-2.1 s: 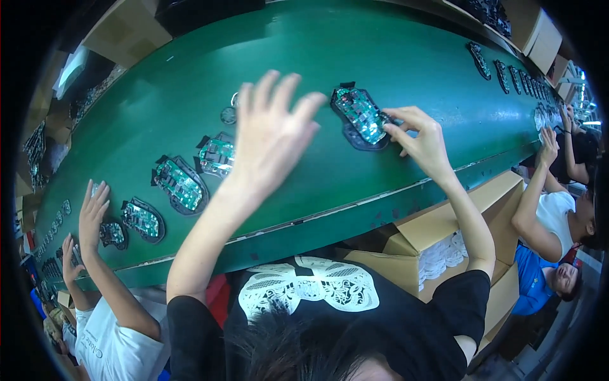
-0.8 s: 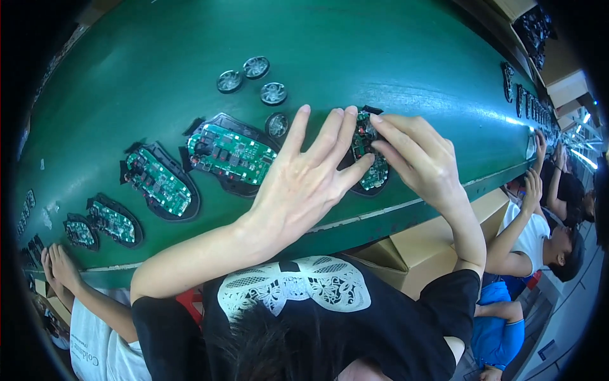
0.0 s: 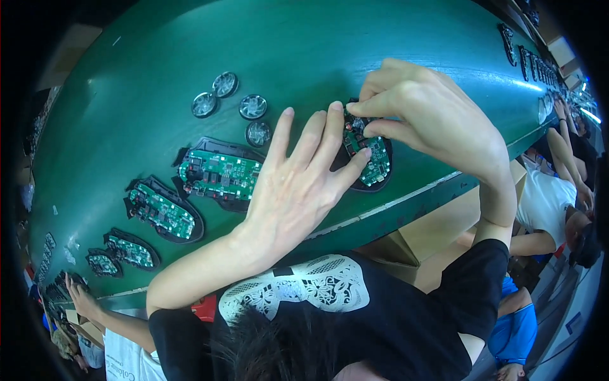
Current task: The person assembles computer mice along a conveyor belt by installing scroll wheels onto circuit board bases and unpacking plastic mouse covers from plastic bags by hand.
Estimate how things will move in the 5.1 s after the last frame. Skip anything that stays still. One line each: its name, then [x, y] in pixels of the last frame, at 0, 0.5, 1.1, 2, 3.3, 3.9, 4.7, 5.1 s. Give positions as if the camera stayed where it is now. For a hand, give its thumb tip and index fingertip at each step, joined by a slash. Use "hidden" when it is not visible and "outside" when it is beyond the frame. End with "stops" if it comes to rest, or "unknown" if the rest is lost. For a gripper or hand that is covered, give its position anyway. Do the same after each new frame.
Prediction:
black mouse base with green circuit board: [366, 148] [367, 145] [371, 143] [369, 135] [374, 136] [374, 136] [380, 134] [396, 127]
black and silver scroll wheel: [357, 124] [360, 126] [361, 124] [363, 121] [364, 121] [364, 120] [373, 121] [389, 113]
left hand: [326, 183]/[360, 152] [333, 176]/[359, 146] [337, 175]/[365, 147] [334, 182]/[370, 148] [334, 175]/[380, 146] [332, 175]/[380, 148] [330, 169]/[383, 144] [340, 165]/[397, 138]
right hand: [370, 126]/[358, 107] [384, 141]/[366, 108] [389, 146]/[374, 111] [395, 163]/[385, 135] [389, 171]/[400, 165] [390, 172]/[399, 161] [384, 166]/[401, 165] [406, 162]/[418, 156]

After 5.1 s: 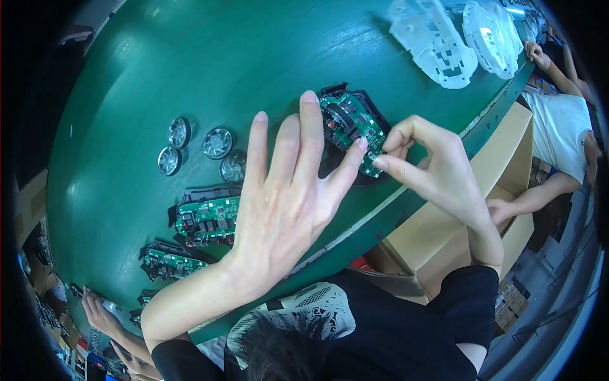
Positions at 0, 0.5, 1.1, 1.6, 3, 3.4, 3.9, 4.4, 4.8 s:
black mouse base with green circuit board: [354, 129] [348, 157] outside outside stops
black mouse base with green circuit board: [211, 216] [211, 216] [211, 216] [222, 223] [279, 215] [262, 227] [269, 219] stops
black and silver scroll wheel: [341, 116] [326, 139] hidden hidden hidden hidden hidden hidden hidden
black and silver scroll wheel: [234, 168] [234, 168] [234, 168] [234, 168] [241, 217] [251, 207] [262, 196] [258, 206] [259, 202]
left hand: [312, 184]/[356, 142] [307, 218]/[345, 167] [226, 282]/[195, 256] [210, 258]/[184, 232] [270, 255]/[273, 230] [263, 257]/[264, 233] [269, 260]/[268, 235] stops
right hand: [374, 164]/[387, 151] [363, 178]/[385, 154] outside outside [271, 225]/[223, 220] [281, 229]/[230, 218] [298, 235]/[251, 230] [297, 246]/[297, 237] [291, 238]/[305, 228]

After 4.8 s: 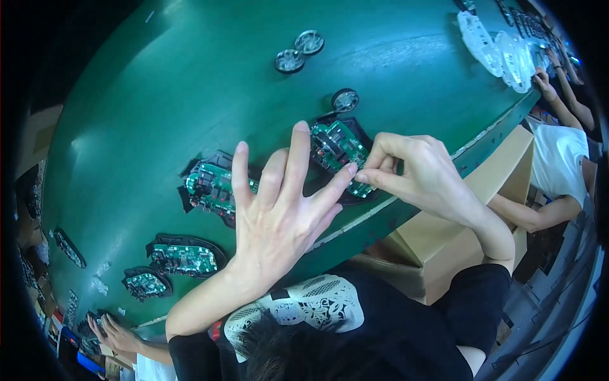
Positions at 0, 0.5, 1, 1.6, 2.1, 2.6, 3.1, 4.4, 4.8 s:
black mouse base with green circuit board: [343, 157] [352, 164] [431, 34] outside stops
black mouse base with green circuit board: [215, 188] [245, 189] [243, 183] [238, 166] [271, 175] [263, 180] [272, 176] [271, 157] [270, 154]
black and silver scroll wheel: [345, 100] [345, 100] [345, 100] [345, 100] [291, 164] [225, 166] [237, 163] [249, 153] [247, 151]
left hand: [323, 207]/[348, 167] [259, 212]/[252, 163] [247, 220]/[245, 178] [224, 206]/[245, 162] [249, 218]/[272, 187] [243, 217]/[261, 184] [245, 217]/[268, 184] [243, 214]/[273, 173] [243, 214]/[274, 172]
right hand: [361, 177]/[372, 171] [352, 199]/[359, 154] [426, 64]/[438, 30] [373, 121]/[360, 76] [308, 169]/[288, 133] [264, 174]/[232, 144] [268, 166]/[238, 144] [308, 192]/[309, 182] [314, 190]/[309, 178]

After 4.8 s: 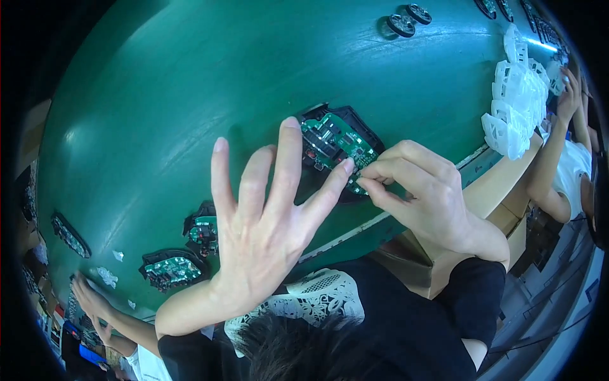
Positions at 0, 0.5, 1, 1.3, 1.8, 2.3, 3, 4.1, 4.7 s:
black mouse base with green circuit board: [341, 148] [348, 145] [364, 162] [278, 17] outside outside stops
black mouse base with green circuit board: [204, 231] [204, 231] [204, 231] [204, 231] [204, 231] [269, 192] [295, 166] [304, 164] [303, 164]
black and silver scroll wheel: [322, 142] [330, 138] [336, 135] hidden hidden hidden hidden hidden hidden
black and silver scroll wheel: [401, 26] [401, 26] [401, 26] [401, 26] [401, 26] [414, 22] [268, 148] hidden [290, 145]
left hand: [296, 197]/[341, 163] [300, 193]/[346, 159] [273, 217]/[295, 151] [264, 234]/[260, 174] [236, 241]/[227, 199] [252, 237]/[275, 208] [262, 225]/[288, 187] [281, 223]/[302, 187] [276, 218]/[302, 182]
right hand: [368, 181]/[370, 171] [371, 175]/[377, 163] [362, 194]/[362, 157] [299, 60]/[276, 13] outside [444, 38]/[423, 13] [266, 173]/[241, 151] [315, 173]/[256, 141] [345, 176]/[293, 157]

